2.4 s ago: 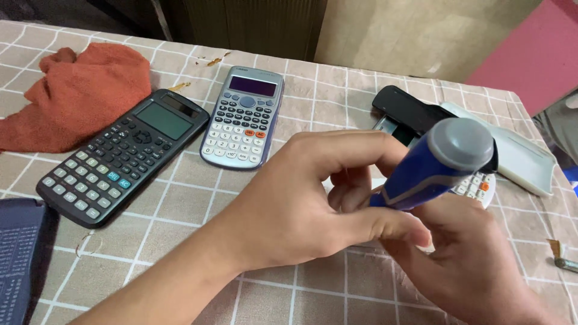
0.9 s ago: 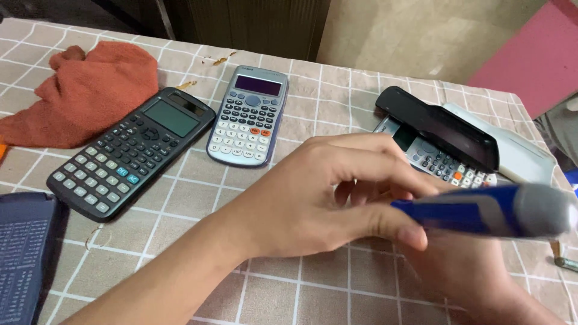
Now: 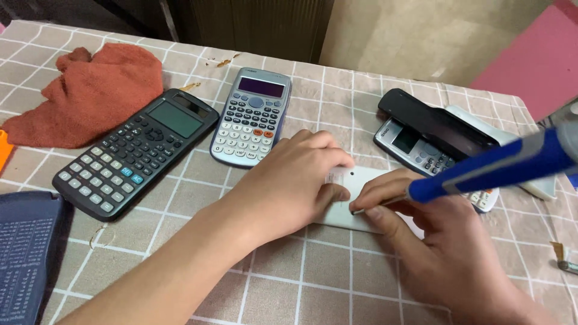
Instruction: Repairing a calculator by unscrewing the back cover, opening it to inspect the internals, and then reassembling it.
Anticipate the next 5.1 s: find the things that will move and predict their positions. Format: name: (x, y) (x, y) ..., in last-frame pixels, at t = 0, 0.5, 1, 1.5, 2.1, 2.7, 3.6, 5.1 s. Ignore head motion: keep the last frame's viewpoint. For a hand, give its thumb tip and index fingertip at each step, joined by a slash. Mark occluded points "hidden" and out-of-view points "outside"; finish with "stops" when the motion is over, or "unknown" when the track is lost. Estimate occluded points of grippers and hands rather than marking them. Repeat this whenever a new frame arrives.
blue and grey screwdriver: (465, 176) (454, 157) (466, 164) (472, 189) (477, 197) (445, 175) (410, 144) (433, 169)
left hand: (345, 195)/(351, 169) (338, 191)/(349, 175) (341, 192)/(350, 175) (341, 193)/(350, 171) (340, 192)/(348, 172) (358, 155)/(381, 153) (392, 173)/(416, 148) (432, 217)/(448, 168)
right hand: (368, 207)/(355, 210) (371, 207)/(364, 206) (369, 210)/(362, 213) (372, 215)/(364, 197) (362, 212)/(363, 215) (347, 213)/(355, 219) (358, 207)/(361, 196) (376, 207)/(381, 200)

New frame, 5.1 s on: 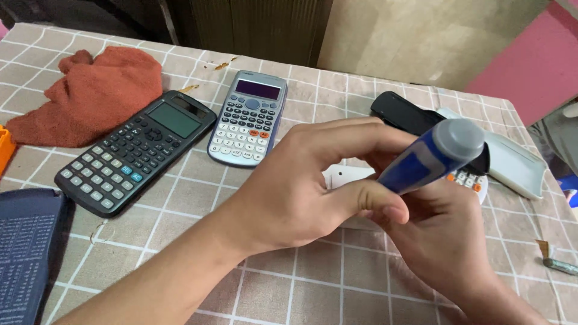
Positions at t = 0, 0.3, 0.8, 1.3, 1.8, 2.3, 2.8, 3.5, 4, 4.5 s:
blue and grey screwdriver: (415, 167) (425, 157) (407, 168) (389, 157) (414, 191) (467, 128) (467, 127) (430, 136) (429, 155) (438, 134)
white-backed calculator: (359, 198) (359, 198) (359, 198) (359, 198) (359, 198) (357, 199) (361, 210) (368, 232) stops
left hand: (410, 210)/(425, 165) (400, 184)/(431, 144) (421, 227)/(397, 175) (408, 204)/(420, 182) (351, 114)/(384, 115) (335, 175)/(327, 171) (343, 220)/(342, 185) (336, 196)/(347, 197) (336, 196)/(343, 198) (325, 191)/(343, 199)
right hand: (364, 205)/(370, 197) (363, 195)/(386, 207) (376, 192)/(342, 208) (364, 204)/(371, 189) (353, 204)/(345, 208) (400, 159)/(395, 151) (389, 161)/(392, 159) (364, 184)/(365, 175) (369, 192)/(352, 199) (376, 181)/(370, 174)

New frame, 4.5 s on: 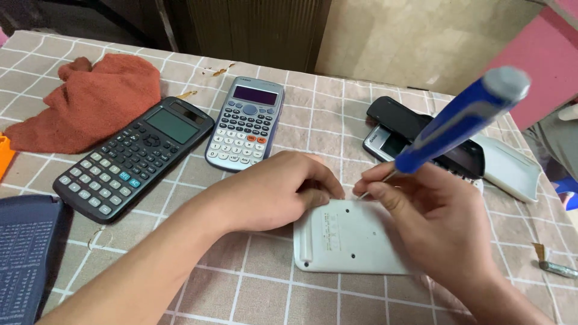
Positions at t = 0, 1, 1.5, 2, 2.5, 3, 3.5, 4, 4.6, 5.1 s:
blue and grey screwdriver: (435, 140) (389, 203) (398, 219) (407, 139) (384, 158) (381, 163) (375, 174) (380, 195) (403, 198) (398, 184)
white-backed calculator: (370, 237) (363, 240) (368, 242) (388, 261) (384, 264) stops
left hand: (324, 196)/(342, 204) (311, 212)/(325, 208) (315, 207)/(325, 205) (334, 245)/(345, 232) (325, 209)/(335, 221) (327, 213)/(335, 225) (342, 164)/(365, 160) (362, 228)/(394, 153) (377, 236)/(408, 178) (381, 238)/(390, 185)
right hand: (374, 186)/(368, 179) (325, 261)/(324, 252) (332, 265)/(322, 274) (363, 202)/(363, 189) (338, 226)/(338, 211) (336, 229)/(336, 217) (339, 233)/(321, 228) (332, 254)/(338, 243) (351, 230)/(337, 245) (339, 234)/(346, 245)

